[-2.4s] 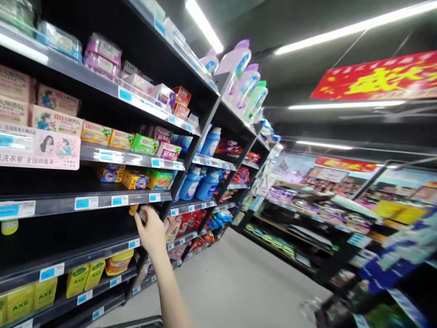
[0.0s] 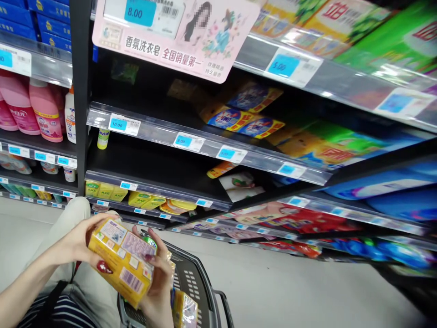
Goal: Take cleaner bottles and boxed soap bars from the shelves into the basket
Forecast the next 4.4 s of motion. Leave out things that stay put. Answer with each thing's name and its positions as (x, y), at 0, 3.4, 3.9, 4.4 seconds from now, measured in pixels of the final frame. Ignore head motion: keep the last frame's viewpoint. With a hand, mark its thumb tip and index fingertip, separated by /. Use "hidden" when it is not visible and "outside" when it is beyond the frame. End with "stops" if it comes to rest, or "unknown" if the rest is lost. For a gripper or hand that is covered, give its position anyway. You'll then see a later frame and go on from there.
yellow OMO soap pack: (253, 97) (199, 178) (124, 241) (132, 268)
right hand: (124, 289)/(148, 257) (187, 183)/(246, 177) (166, 263)/(150, 226) (138, 294)/(161, 255)

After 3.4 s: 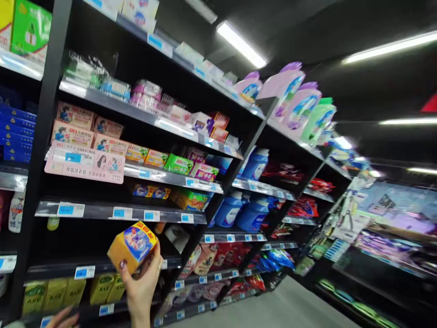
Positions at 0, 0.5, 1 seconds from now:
yellow OMO soap pack: (133, 248) outside outside
right hand: (123, 255)/(156, 240) outside/(102, 327) outside

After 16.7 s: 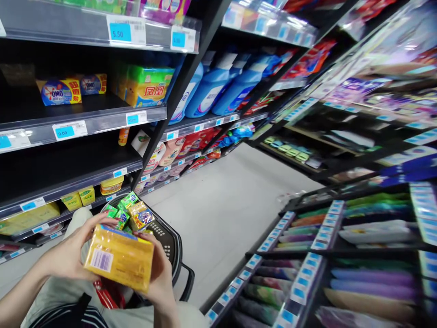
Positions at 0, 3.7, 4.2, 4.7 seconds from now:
yellow OMO soap pack: (119, 257) hidden (148, 218) (148, 218)
yellow OMO soap pack: (59, 91) (54, 96) (55, 88) (126, 233)
left hand: (100, 278)/(108, 221) (56, 98)/(52, 91) (57, 105)/(42, 85) (107, 236)/(98, 189)

